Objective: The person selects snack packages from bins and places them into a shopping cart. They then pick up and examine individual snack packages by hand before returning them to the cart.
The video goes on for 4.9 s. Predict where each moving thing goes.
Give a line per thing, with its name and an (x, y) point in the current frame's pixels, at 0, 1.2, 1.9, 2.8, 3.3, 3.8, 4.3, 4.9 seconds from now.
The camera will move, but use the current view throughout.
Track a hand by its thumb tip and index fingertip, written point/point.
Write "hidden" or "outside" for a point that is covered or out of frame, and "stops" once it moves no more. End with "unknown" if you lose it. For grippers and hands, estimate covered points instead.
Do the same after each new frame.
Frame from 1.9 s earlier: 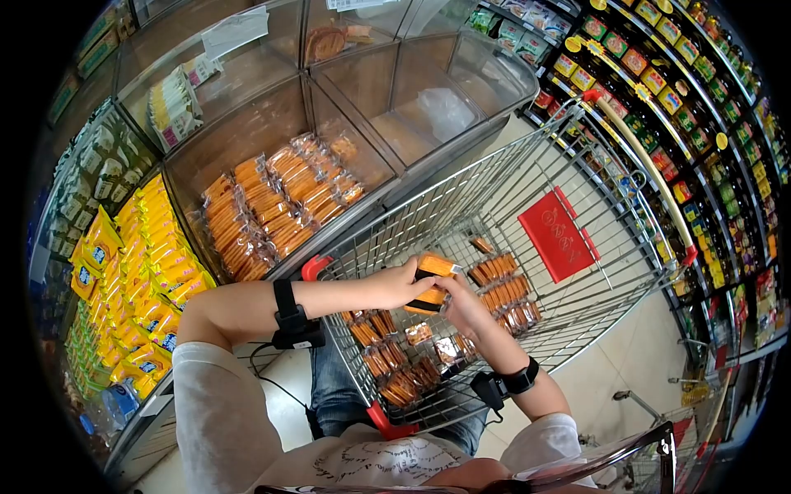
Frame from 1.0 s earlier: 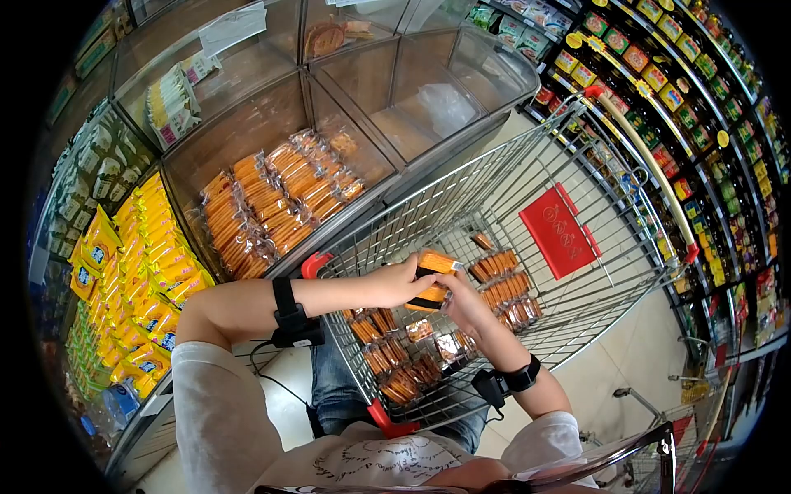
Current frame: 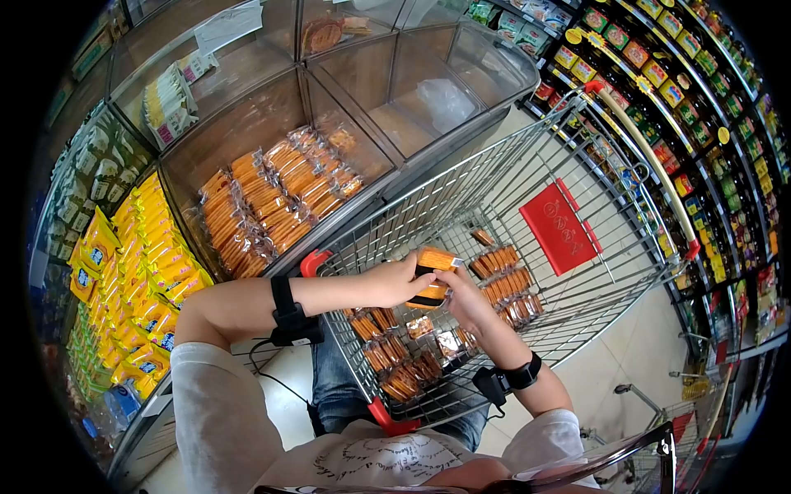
orange and black cracker packet: (435, 261) (434, 260) (428, 265) (435, 262) (441, 251) (443, 244) (303, 192) (268, 224)
orange and black cracker packet: (428, 295) (425, 295) (425, 297) (438, 319) stops
left hand: (433, 274)/(414, 247) (432, 273)/(416, 250) (426, 284)/(405, 253) (429, 279)/(428, 252) (438, 262)/(422, 235) (436, 258)/(422, 231) (426, 280)/(431, 248) (396, 301)/(399, 276)
right hand: (440, 268)/(437, 257) (439, 267)/(437, 259) (437, 265)/(437, 259) (451, 255)/(438, 256) (451, 252)/(445, 250) (455, 248)/(461, 235) (332, 193)/(321, 172) (270, 217)/(275, 204)

